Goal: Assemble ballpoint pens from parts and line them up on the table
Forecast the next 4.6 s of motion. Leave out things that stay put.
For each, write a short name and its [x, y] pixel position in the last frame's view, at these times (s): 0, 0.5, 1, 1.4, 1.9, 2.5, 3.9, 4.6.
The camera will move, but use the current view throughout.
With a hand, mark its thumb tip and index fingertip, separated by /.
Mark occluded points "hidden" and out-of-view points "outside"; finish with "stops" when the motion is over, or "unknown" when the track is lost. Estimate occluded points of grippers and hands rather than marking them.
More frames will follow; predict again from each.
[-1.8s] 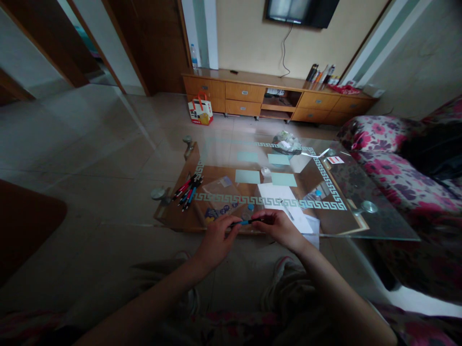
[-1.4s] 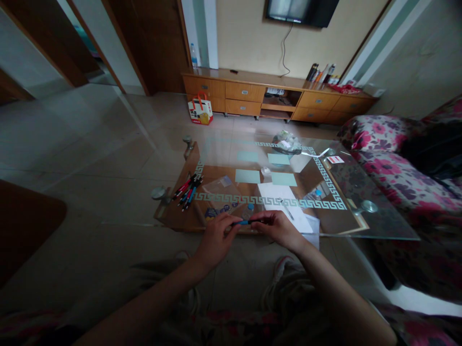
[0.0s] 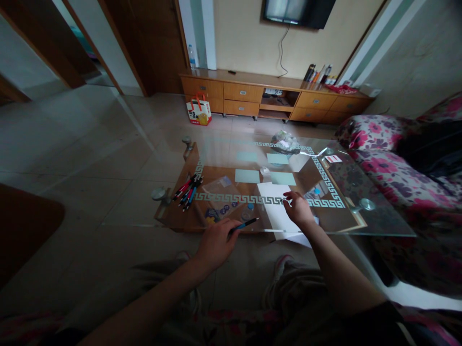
blue and black pen: [242, 226] [241, 223] [235, 208] [236, 213] [237, 216] [238, 218] [240, 221] [241, 220]
small silver pen tip: hidden [278, 201] [263, 204] [264, 208] [261, 209] [258, 213] [259, 219] [258, 219]
left hand: [239, 230]/[245, 226] [238, 228]/[243, 223] [233, 212]/[238, 207] [234, 217]/[239, 213] [233, 221]/[239, 217] [234, 222]/[240, 217] [237, 224]/[243, 218] [237, 223]/[242, 220]
right hand: [286, 200]/[284, 195] [281, 200]/[278, 199] [264, 208]/[264, 205] [266, 211]/[265, 208] [264, 212]/[263, 209] [261, 215]/[260, 212] [262, 216]/[261, 225] [260, 219]/[259, 224]

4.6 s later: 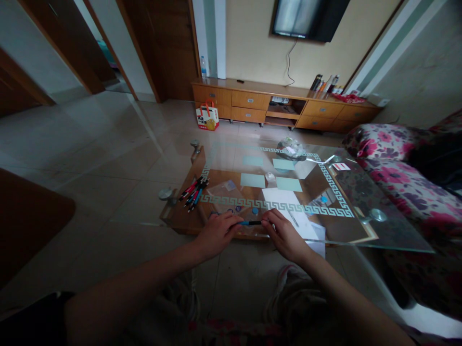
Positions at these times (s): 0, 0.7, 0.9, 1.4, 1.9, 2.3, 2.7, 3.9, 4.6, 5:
blue and black pen: [245, 223] [250, 222] [250, 218] [256, 220] [256, 224] [255, 225] [266, 214] [302, 205] hidden hidden
small silver pen tip: [263, 222] [269, 217] [267, 205] [268, 206] [265, 205] [262, 205] [275, 196] hidden hidden hidden
left hand: [241, 226]/[246, 223] [241, 228]/[245, 222] [242, 227]/[243, 228] [251, 240]/[248, 230] [250, 252]/[246, 241] [250, 254]/[247, 241] [248, 250]/[250, 230] [215, 203]/[216, 200] [200, 197]/[199, 190] [197, 198]/[197, 189]
right hand: [265, 222]/[263, 227] [271, 213]/[269, 224] [270, 213]/[267, 218] [254, 226]/[252, 230] [253, 228]/[253, 236] [253, 229]/[253, 239] [262, 217]/[259, 223] [302, 207]/[306, 208] [288, 206]/[289, 207] [285, 208]/[287, 209]

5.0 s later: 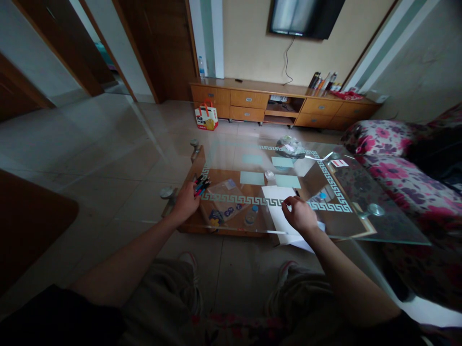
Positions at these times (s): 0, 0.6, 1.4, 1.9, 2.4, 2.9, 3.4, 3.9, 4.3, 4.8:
red pen: hidden [222, 198] [239, 219] [238, 219] [239, 220] [238, 219] stops
small dark pen tip: hidden [220, 178] [255, 221] [254, 220] [254, 220] [254, 218] [254, 217] [254, 217] stops
black pen grip sleeve: hidden [221, 185] [247, 220] [248, 219] [248, 219] [247, 218] stops
left hand: [198, 196]/[198, 187] [227, 197]/[224, 193] [239, 222]/[245, 218] [240, 223]/[242, 221] [240, 222]/[243, 220] [240, 221]/[243, 219] [240, 220]/[241, 219] stops
right hand: [284, 204]/[285, 205] [270, 211]/[268, 212] [256, 211]/[259, 228] [254, 215]/[255, 228] [254, 215]/[254, 228] [255, 215]/[254, 228] [252, 220]/[253, 217] [256, 214]/[257, 223] [257, 214]/[257, 222] [258, 214]/[259, 215]

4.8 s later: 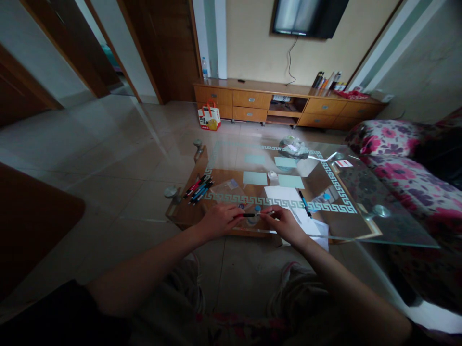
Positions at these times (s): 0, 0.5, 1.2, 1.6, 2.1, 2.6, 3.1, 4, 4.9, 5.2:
small dark pen tip: [259, 213] [285, 207] stops
black pen grip sleeve: [249, 215] [248, 213] [247, 213] [252, 222] [253, 223] [253, 222] [254, 222] [264, 215] [292, 203] [292, 203]
left hand: [242, 219]/[244, 216] [241, 218]/[243, 214] [240, 218]/[243, 214] [245, 225]/[248, 221] [247, 227]/[248, 224] [247, 226]/[250, 223] [247, 226]/[250, 223] [245, 224]/[246, 222] stops
right hand: [262, 214]/[262, 215] [288, 207]/[285, 206] [285, 209]/[284, 205] [263, 208]/[260, 219] [253, 217]/[255, 234] [254, 218]/[253, 232] [255, 218]/[253, 230] [257, 220]/[255, 216] [293, 205]/[289, 199] [292, 206]/[288, 200]

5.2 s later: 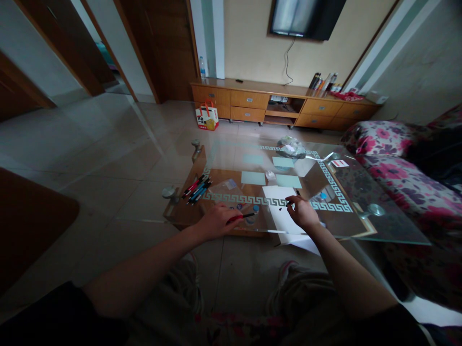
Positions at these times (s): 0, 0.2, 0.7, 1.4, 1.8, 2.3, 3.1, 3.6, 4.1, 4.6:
right hand: [290, 205]/[286, 200] [289, 207]/[286, 200] [270, 208]/[268, 199] [253, 227]/[251, 227] [253, 226]/[252, 225] [254, 226]/[252, 224] [256, 221]/[255, 221] [257, 221]/[256, 220] [257, 222]/[256, 218] [256, 223]/[254, 215]

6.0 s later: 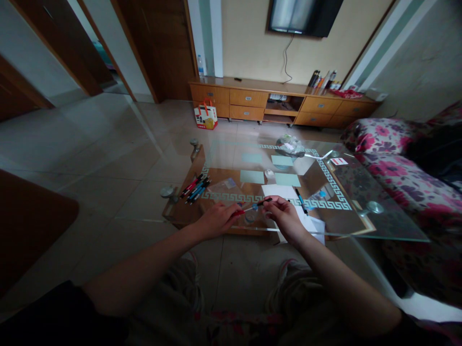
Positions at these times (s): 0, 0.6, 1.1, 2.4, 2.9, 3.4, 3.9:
black pen barrel section: [264, 202] [264, 203] [264, 204] [273, 197] [285, 193] [280, 199] [276, 206]
right hand: [266, 203]/[265, 201] [266, 202]/[267, 202] [264, 203]/[267, 203] [273, 199]/[273, 196] [284, 196]/[288, 187] [280, 204]/[280, 192] [277, 211]/[275, 200]

